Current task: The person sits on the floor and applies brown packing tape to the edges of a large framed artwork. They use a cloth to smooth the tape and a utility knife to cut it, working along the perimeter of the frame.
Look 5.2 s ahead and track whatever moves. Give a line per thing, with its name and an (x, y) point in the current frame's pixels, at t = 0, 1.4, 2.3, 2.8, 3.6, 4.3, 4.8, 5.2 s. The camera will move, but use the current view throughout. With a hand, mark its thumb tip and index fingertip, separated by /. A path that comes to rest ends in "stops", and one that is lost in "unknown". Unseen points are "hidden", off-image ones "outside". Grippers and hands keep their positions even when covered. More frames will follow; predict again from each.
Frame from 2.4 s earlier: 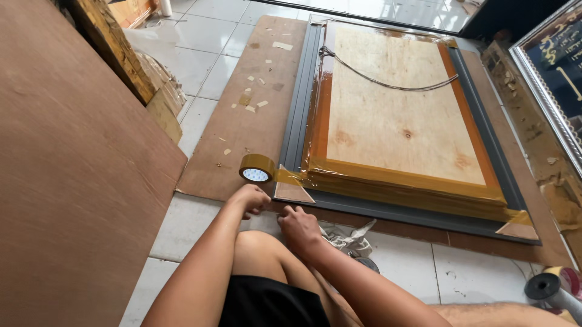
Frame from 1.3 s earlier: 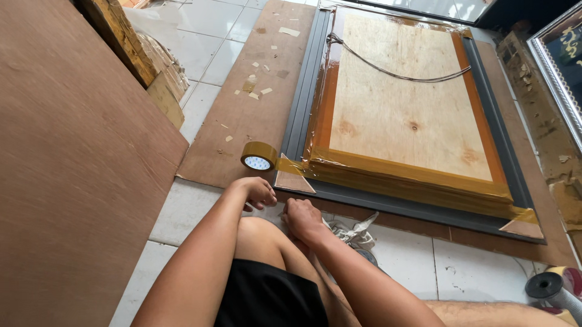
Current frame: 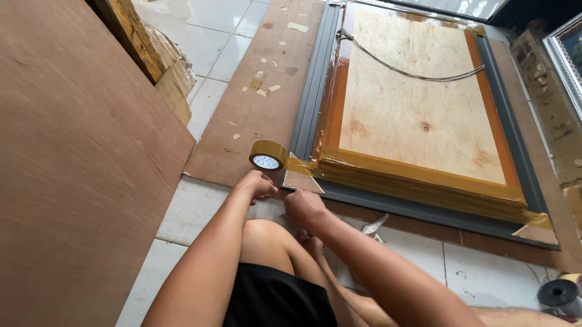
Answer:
brown packing tape roll: (267, 155) (268, 153) (272, 155) (259, 162) (371, 180) (395, 210) (403, 203) (401, 204)
utility knife blade: hidden (285, 179) (288, 180) (285, 180) (390, 244) (399, 263) stops
left hand: (277, 194)/(273, 185) (278, 152)/(255, 136) (275, 154)/(268, 141) (278, 162)/(259, 157) (388, 184)/(374, 177) (408, 218)/(401, 209) (420, 212)/(412, 204) (418, 214)/(410, 207)
right hand: (285, 215)/(292, 213) (286, 192)/(289, 193) (290, 159)/(294, 166) (285, 181)/(284, 187) (399, 250)/(405, 257) (428, 210)/(419, 225) (429, 216)/(417, 227) (434, 215)/(426, 223)

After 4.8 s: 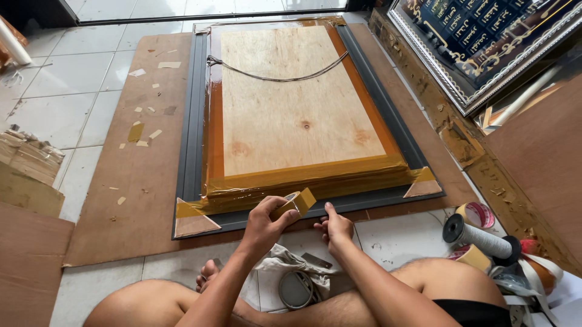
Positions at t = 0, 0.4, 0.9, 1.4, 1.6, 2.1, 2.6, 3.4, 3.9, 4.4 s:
brown packing tape roll: (288, 206) (286, 209) (295, 211) (275, 201) (264, 203) (285, 194) (289, 191) (291, 192) (292, 193) (287, 192)
left hand: (298, 211)/(292, 206) (295, 215)/(290, 209) (301, 217)/(297, 211) (278, 211)/(282, 189) (264, 212)/(263, 186) (294, 202)/(286, 182) (300, 201)/(294, 183) (300, 202)/(295, 183) (301, 202)/(299, 182) (297, 205)/(294, 178)
right hand: (326, 205)/(321, 219) (325, 204)/(321, 214) (321, 191)/(306, 200) (348, 179)/(349, 178) (417, 167)/(422, 169) (436, 172)/(439, 174) (439, 174)/(438, 179) (437, 175)/(438, 178) (441, 179)/(438, 178) (334, 199)/(332, 192)

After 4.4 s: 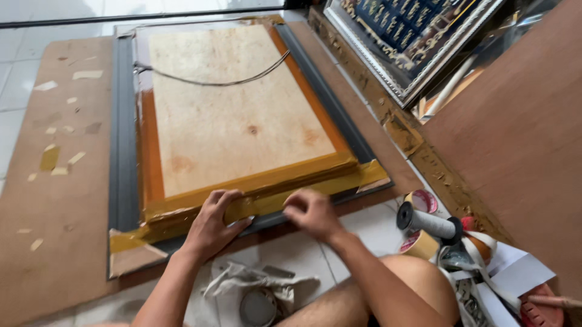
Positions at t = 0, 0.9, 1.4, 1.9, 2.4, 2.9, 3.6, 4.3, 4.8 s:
brown packing tape roll: (236, 211) (238, 212) (242, 211) (244, 212) (245, 211) (247, 210) (247, 212) (242, 211) (109, 249)
white cloth rag: (255, 280) (298, 223) (354, 197) (363, 192) (373, 176) (378, 176) (336, 189) (298, 200) (299, 199)
left hand: (249, 223)/(242, 194) (231, 225)/(236, 198) (234, 221)/(243, 199) (242, 221)/(252, 202) (243, 219)/(254, 200) (249, 219)/(254, 198) (249, 220)/(255, 197) (237, 225)/(244, 192) (82, 255)/(109, 234)
right hand: (287, 210)/(284, 203) (311, 212)/(312, 210) (362, 176)/(366, 176) (338, 191)/(343, 179) (361, 182)/(369, 165) (371, 171)/(379, 160) (315, 206)/(329, 187) (284, 221)/(282, 197) (284, 221)/(283, 200)

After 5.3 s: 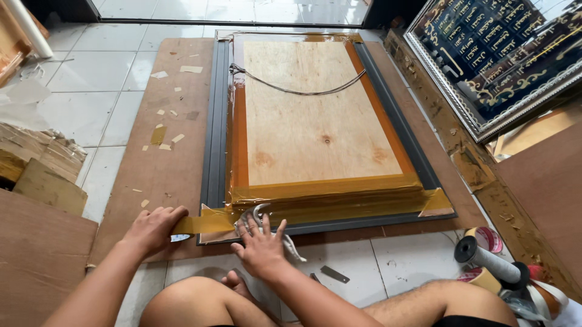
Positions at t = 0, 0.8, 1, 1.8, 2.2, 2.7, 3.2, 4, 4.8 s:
white cloth rag: (259, 223) (319, 217) (262, 220) (214, 215) (214, 212) (317, 210) (365, 217) (307, 237) (276, 277)
utility knife blade: (335, 274) (335, 274) (335, 274) (335, 274) (335, 274) (335, 274) (335, 274) hidden (346, 253)
left hand: (166, 236)/(183, 215) (189, 219)/(152, 224) (186, 221)/(151, 227) (191, 223)/(153, 221) (187, 219)/(156, 219) (197, 220)/(155, 196) (216, 240)/(224, 226) (272, 255)/(295, 238) (277, 257)/(297, 231)
right hand: (234, 245)/(240, 225) (295, 222)/(293, 213) (244, 232)/(238, 218) (210, 233)/(197, 224) (201, 234)/(194, 220) (311, 241)/(305, 223) (326, 231)/(336, 215) (301, 255)/(300, 234) (345, 259)/(351, 254)

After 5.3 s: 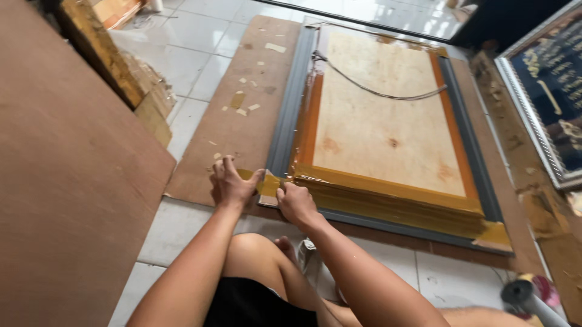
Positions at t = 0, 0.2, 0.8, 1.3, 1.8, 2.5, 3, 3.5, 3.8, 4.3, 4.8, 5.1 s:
brown packing tape roll: (238, 179) (241, 180) (242, 179) (244, 188) (305, 204) (388, 228) (386, 224) (382, 218) (379, 221) (367, 214) stops
utility knife blade: (297, 214) (260, 198) (263, 203) (266, 207) (385, 269) (385, 277) stops
left hand: (260, 173)/(233, 160) (254, 178)/(234, 165) (252, 177)/(240, 171) (255, 188)/(244, 185) (322, 210)/(305, 203) (385, 237)/(381, 230) (375, 244)/(375, 234) (376, 240)/(374, 231) (373, 243)/(376, 231) (373, 231)/(370, 220) (371, 235)/(372, 225) (371, 236)/(372, 225)
right hand: (278, 190)/(281, 196) (264, 187)/(268, 193) (263, 192)/(266, 200) (271, 215)/(278, 223) (386, 274)/(395, 282) (397, 231)/(396, 220) (397, 230)/(404, 212) (395, 231)/(405, 211) (399, 228)/(405, 213) (409, 222)/(410, 217) (386, 231)/(387, 225) (385, 237)/(385, 228)

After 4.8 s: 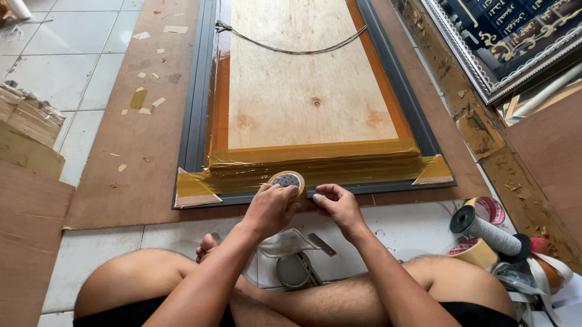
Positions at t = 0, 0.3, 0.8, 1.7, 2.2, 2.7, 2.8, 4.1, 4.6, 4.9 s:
brown packing tape roll: (287, 186) (288, 187) (297, 193) (282, 221) (287, 220) (288, 216) (290, 216) (296, 226) stops
left hand: (297, 206)/(296, 195) (298, 207)/(296, 195) (295, 216)/(295, 206) (280, 241)/(283, 236) (285, 240)/(281, 234) (287, 238)/(284, 233) (287, 239)/(284, 233) (297, 246)/(288, 241) (296, 245)/(289, 240) (302, 246)/(289, 242)
right hand: (314, 197)/(317, 189) (316, 203)/(316, 194) (317, 212)/(320, 208) (314, 238)/(313, 229) (317, 242)/(316, 236) (310, 241)/(316, 243) (311, 241)/(314, 238) (307, 244)/(315, 208) (313, 240)/(317, 212) (307, 243)/(322, 232)

